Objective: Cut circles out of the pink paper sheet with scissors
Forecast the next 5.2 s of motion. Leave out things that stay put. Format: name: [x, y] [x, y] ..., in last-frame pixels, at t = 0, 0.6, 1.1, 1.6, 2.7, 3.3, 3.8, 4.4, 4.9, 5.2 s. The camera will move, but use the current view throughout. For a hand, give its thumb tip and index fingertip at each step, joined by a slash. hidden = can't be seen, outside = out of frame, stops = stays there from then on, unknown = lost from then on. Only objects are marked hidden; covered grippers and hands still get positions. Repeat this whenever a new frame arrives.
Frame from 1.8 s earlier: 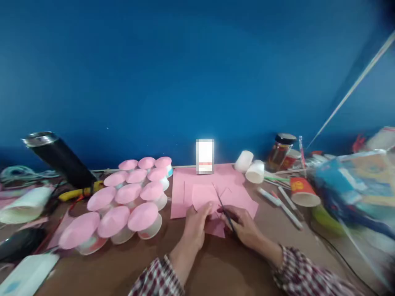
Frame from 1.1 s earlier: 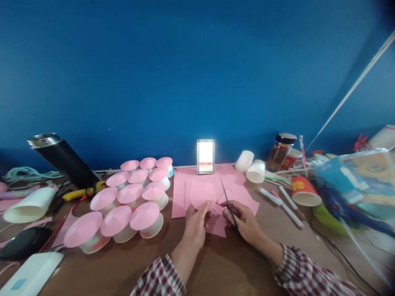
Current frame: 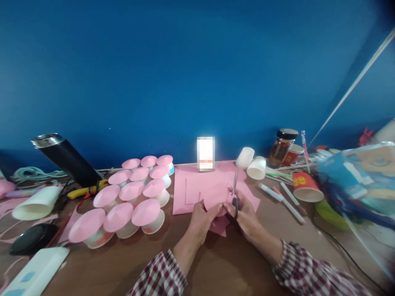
black-handled scissors: [235, 196] [223, 207] stops
rounded pink paper piece: [216, 196] [205, 191] [202, 191] [202, 191] hidden [202, 191] stops
left hand: [222, 203]/[220, 202] [210, 195]/[207, 200] stops
right hand: [223, 203]/[226, 189] [218, 215]/[215, 209] [216, 216]/[215, 214] [216, 214]/[216, 217] [217, 214]/[216, 216] [216, 215]/[217, 216] [216, 213]/[215, 215] [216, 214]/[215, 214] [217, 214]/[214, 211] [217, 213]/[215, 214]

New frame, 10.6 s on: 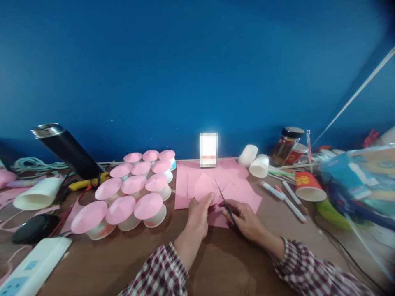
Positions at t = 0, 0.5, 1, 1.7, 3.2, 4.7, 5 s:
black-handled scissors: [225, 203] [225, 204] [226, 204] [225, 204] [226, 204] [232, 201] [233, 200]
right hand: [221, 211]/[223, 215] [221, 213]/[222, 214] [221, 213]/[222, 214] [221, 212]/[223, 215] [222, 211]/[224, 215] [227, 206]/[223, 201] [228, 205]/[225, 198]

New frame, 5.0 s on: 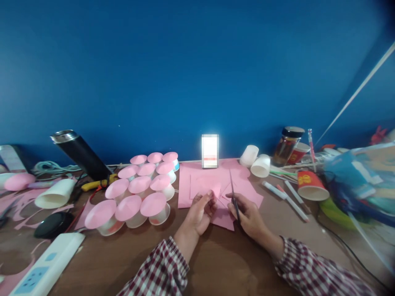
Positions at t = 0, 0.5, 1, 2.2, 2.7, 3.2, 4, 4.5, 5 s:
black-handled scissors: [234, 199] [228, 218] [241, 202] [235, 199] [235, 200] [235, 199] [227, 203] stops
rounded pink paper piece: [209, 186] [197, 180] [205, 183] [213, 189] stops
left hand: [212, 192]/[210, 196] [201, 186]/[199, 190] [208, 189]/[206, 192] [216, 194]/[213, 198] [216, 195]/[212, 199] [216, 193]/[214, 197] stops
right hand: [229, 203]/[226, 197] [230, 225]/[220, 216] [233, 207]/[232, 201] [228, 205]/[227, 201] [228, 206]/[227, 201] [228, 205]/[227, 199] [223, 209]/[222, 204] stops

